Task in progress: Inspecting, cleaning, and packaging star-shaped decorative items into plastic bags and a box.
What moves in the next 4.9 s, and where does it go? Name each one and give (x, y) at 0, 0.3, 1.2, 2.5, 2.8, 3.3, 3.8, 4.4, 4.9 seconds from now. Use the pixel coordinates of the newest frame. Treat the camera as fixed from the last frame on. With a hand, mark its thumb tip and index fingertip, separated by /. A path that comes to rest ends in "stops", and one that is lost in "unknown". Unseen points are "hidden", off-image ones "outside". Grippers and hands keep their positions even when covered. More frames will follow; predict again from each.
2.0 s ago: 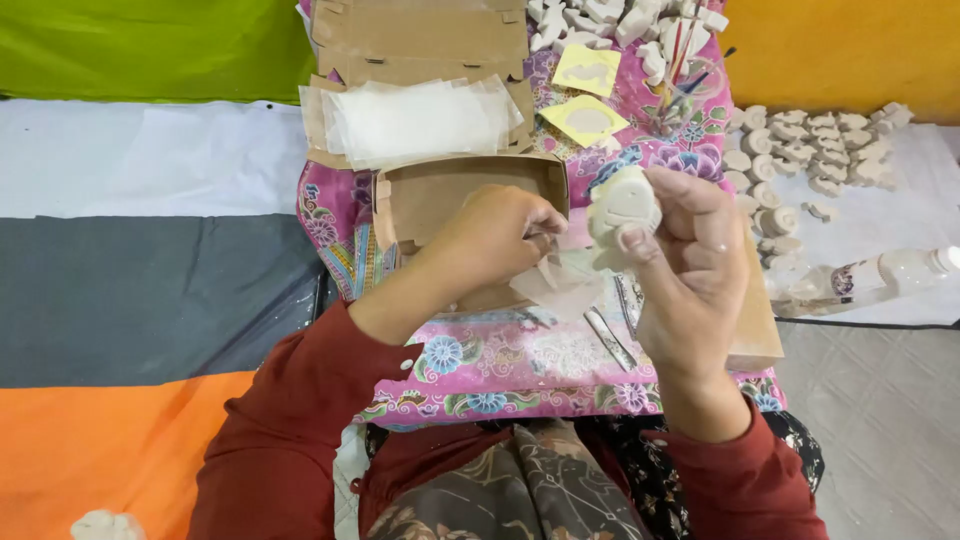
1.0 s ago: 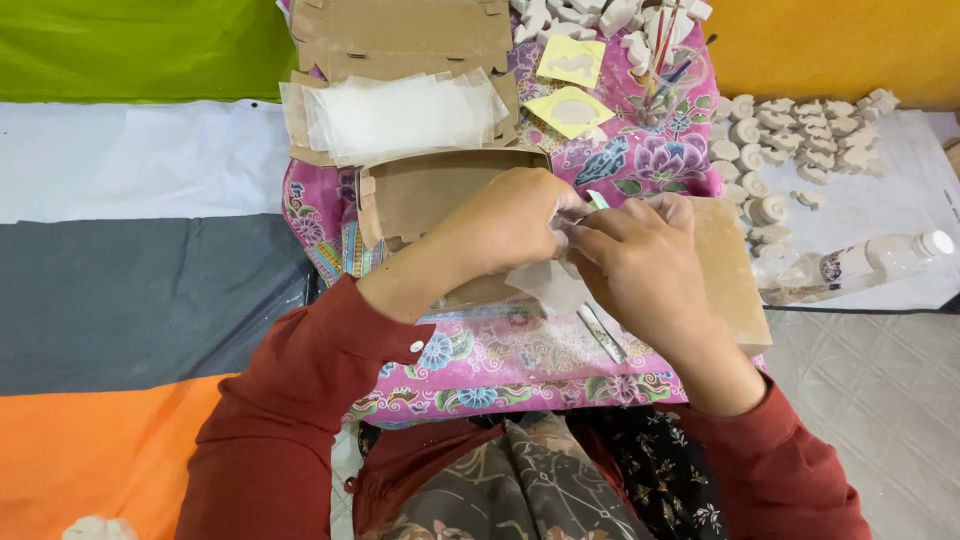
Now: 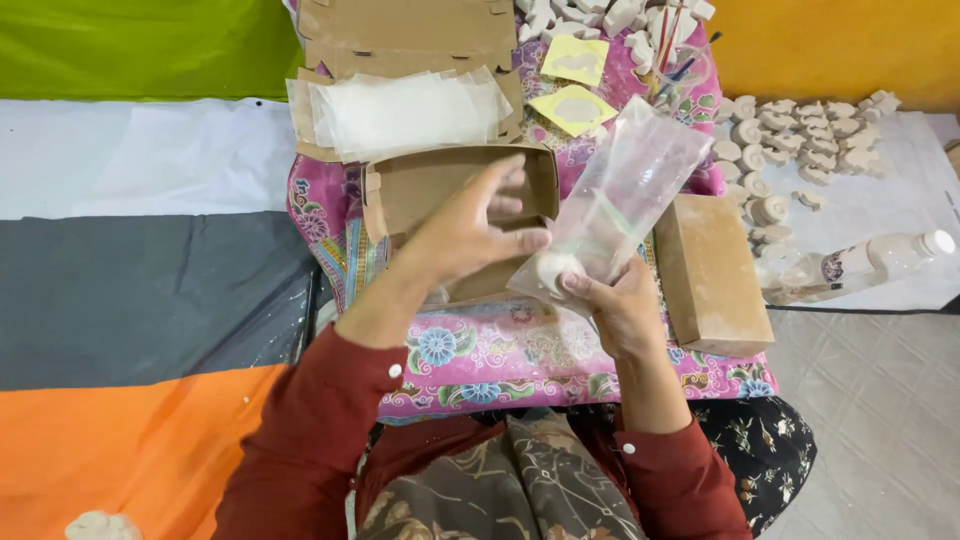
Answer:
white plaster fish figure: (559, 272) (534, 295) (489, 248) hidden hidden hidden hidden hidden hidden
clear plastic bag: (612, 202) (564, 225) (507, 188) (445, 127) (440, 126) (437, 119) (442, 119) (434, 92) (437, 85)
left hand: (557, 242)/(524, 165) (528, 306)/(526, 292) (488, 261)/(481, 249) (410, 135)/(423, 125) (412, 137)/(425, 129) (407, 117)/(391, 78) (419, 132)/(417, 116) (406, 81)/(403, 90) (424, 83)/(408, 69)
right hand: (556, 270)/(574, 241) (533, 301)/(566, 254) (551, 248)/(535, 146) (465, 129)/(451, 127) (468, 129)/(458, 129) (467, 118)/(473, 86) (469, 128)/(465, 109) (455, 78)/(458, 83) (449, 77)/(451, 82)

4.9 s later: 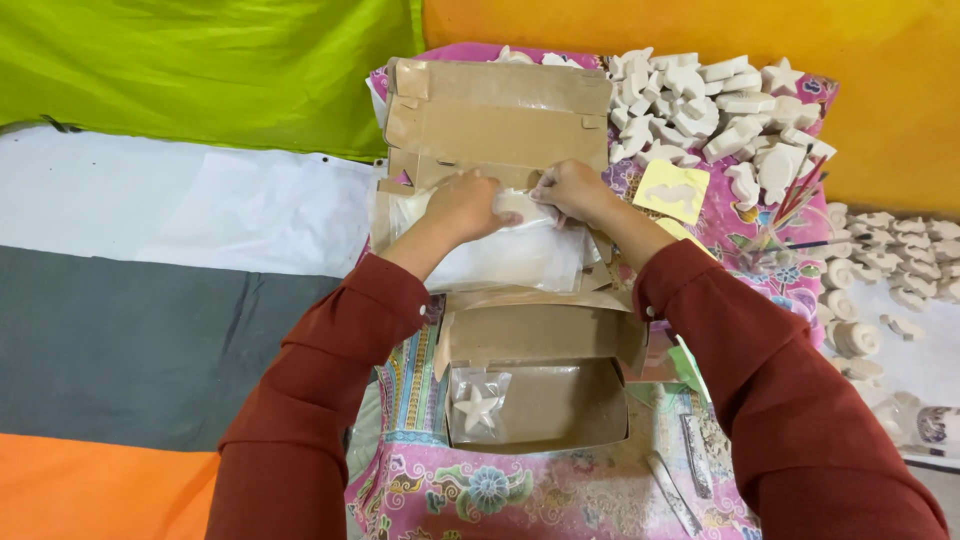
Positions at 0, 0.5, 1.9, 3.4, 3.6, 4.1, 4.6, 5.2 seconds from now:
white plaster fish figure: hidden hidden (567, 393) hidden hidden hidden (512, 408) (512, 408)
clear plastic bag: (523, 208) (527, 215) (564, 400) (515, 399) (510, 399) (507, 403) stops
left hand: (515, 216)/(497, 194) (517, 237)/(506, 207) (461, 391)/(452, 355) (469, 416)/(452, 399) (469, 418)/(451, 400) (471, 420)/(456, 399) (467, 424)/(450, 405) (477, 425)/(453, 409)
right hand: (536, 196)/(536, 198) (540, 194)/(539, 194) (566, 411)/(575, 389) (519, 413)/(516, 385) (521, 422)/(516, 391) (519, 421)/(515, 402) (562, 342)/(543, 319) (715, 67)/(707, 70)

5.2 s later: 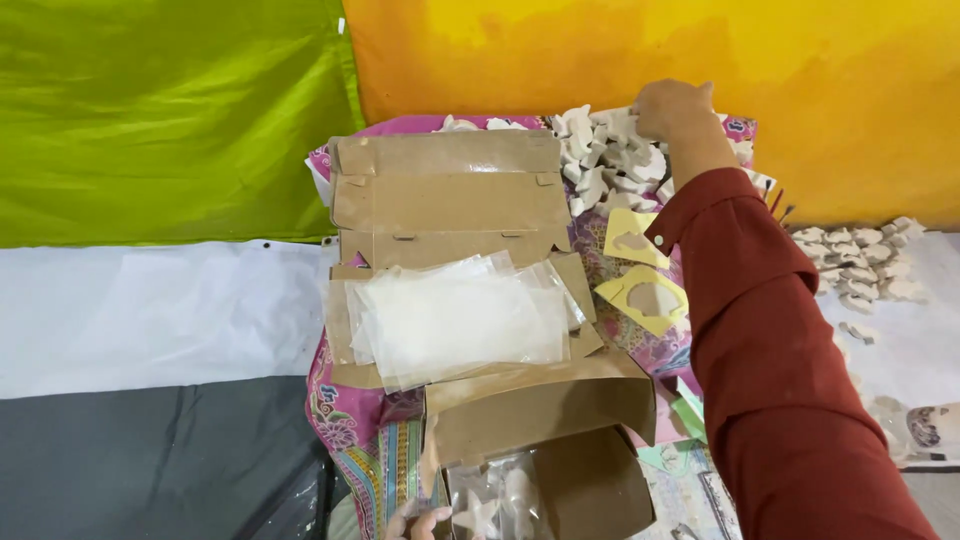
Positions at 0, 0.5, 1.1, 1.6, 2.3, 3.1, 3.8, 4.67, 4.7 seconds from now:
white plaster spiral snail figure: hidden hidden (647, 122) outside outside outside stops
left hand: (476, 525)/(446, 511) (483, 529)/(446, 510) outside/(436, 517) outside outside/(683, 539) outside outside stops
right hand: (652, 119)/(644, 122) (668, 121)/(668, 129) (689, 107)/(670, 101) outside outside outside outside stops

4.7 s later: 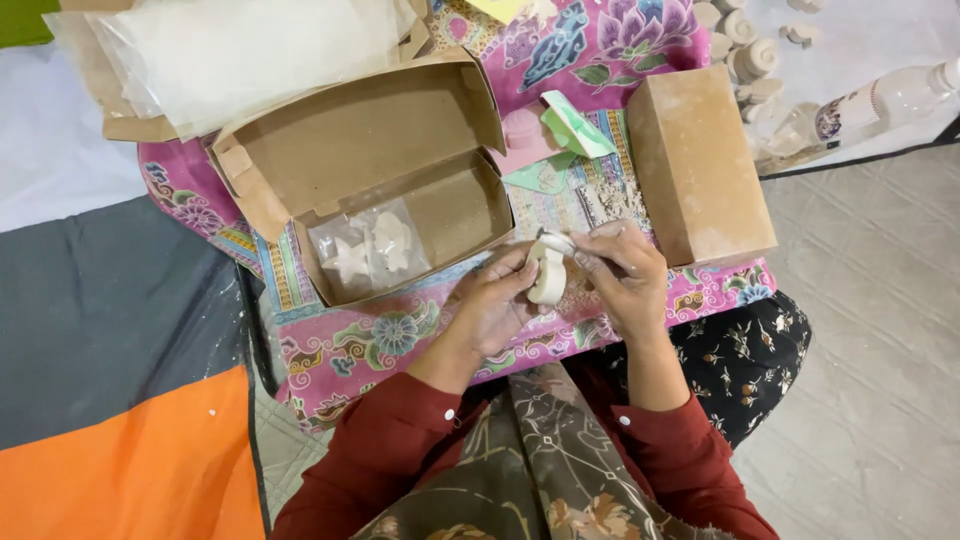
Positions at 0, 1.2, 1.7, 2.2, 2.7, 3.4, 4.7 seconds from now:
white plaster spiral snail figure: (549, 272) (560, 242) (549, 243) (538, 243) (533, 244) (532, 243) (531, 252)
flat metal scraping tool: (570, 247) (585, 216) (580, 220) (573, 220) (548, 235) (561, 224) (543, 254)
left hand: (532, 263)/(546, 248) (544, 235)/(558, 210) (545, 230)/(562, 215) (532, 220)/(561, 229) (522, 226)/(549, 225) (505, 209)/(547, 218) (480, 252)/(552, 223)
right hand: (573, 253)/(576, 240) (592, 223)/(594, 211) (584, 222)/(585, 208) (581, 224)/(585, 210) (560, 240)/(560, 225) (573, 233)/(572, 220) (559, 263)/(550, 255)

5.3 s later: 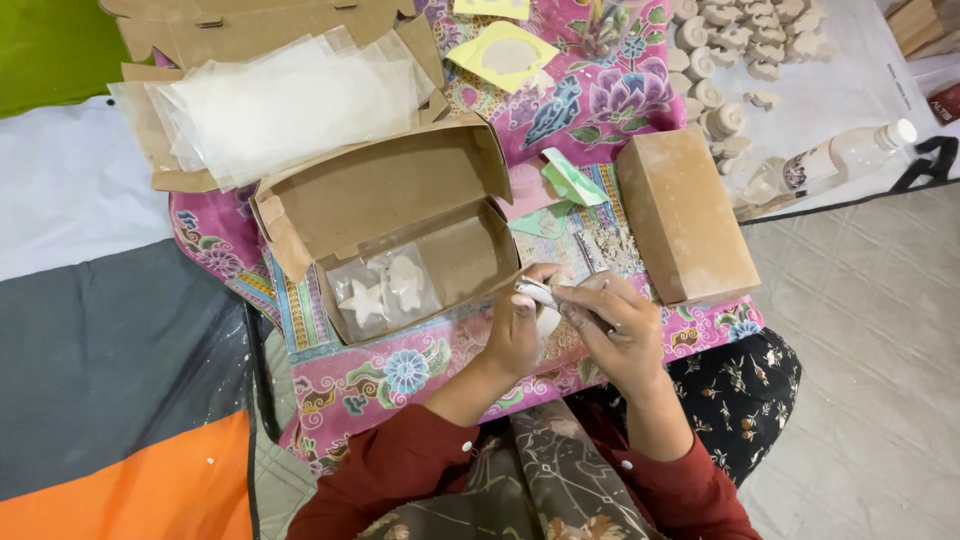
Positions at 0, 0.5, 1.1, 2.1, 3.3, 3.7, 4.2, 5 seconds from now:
white plaster spiral snail figure: (546, 305) (545, 296) (551, 276) (567, 267) (574, 280) (571, 278) (560, 274) (547, 266)
flat metal scraping tool: (546, 295) (554, 296) (573, 278) (586, 286) (594, 265) (591, 270) (573, 287) (560, 281)
left hand: (513, 301)/(570, 281) (498, 298)/(560, 263) (536, 241)/(545, 254) (548, 235)/(563, 251) (563, 247)/(572, 260) (554, 244)/(564, 258) (536, 243)/(551, 266) (524, 238)/(537, 259)
right hand: (562, 305)/(553, 296) (567, 311)/(563, 301) (585, 287)/(587, 274) (595, 294)/(599, 284) (604, 279)/(605, 269) (602, 287)/(602, 275) (585, 300)/(583, 291) (574, 293)/(572, 285)

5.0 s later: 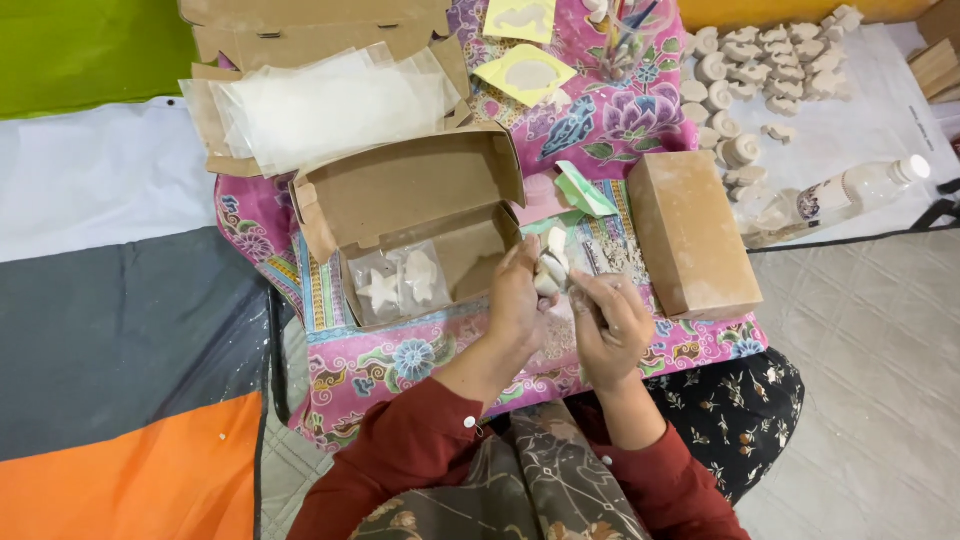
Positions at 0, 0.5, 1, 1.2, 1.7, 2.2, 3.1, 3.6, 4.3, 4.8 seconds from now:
white plaster spiral snail figure: (550, 262) (551, 254) (549, 247) (558, 254) (559, 252) (559, 255) (570, 268) (570, 263) (568, 267) (565, 274)
flat metal scraping tool: (561, 276) (560, 264) (557, 264) (568, 252) (568, 253) (556, 277) (589, 266) (560, 285) (581, 261) (580, 254)
left hand: (530, 235)/(542, 255) (528, 234)/(543, 252) (522, 232)/(538, 250) (534, 235)/(548, 256) (537, 228)/(553, 250) (535, 236)/(550, 254) (568, 247)/(570, 249) (560, 242)/(566, 244) (563, 253)/(569, 251) (562, 250)/(562, 254)
right hand: (574, 288)/(573, 280) (574, 272)/(572, 266) (569, 275)/(566, 269) (582, 261)/(575, 256) (580, 259)/(578, 253) (570, 291)/(567, 283) (600, 279)/(599, 269) (570, 302)/(570, 290) (593, 269)/(596, 261) (598, 266)/(601, 252)

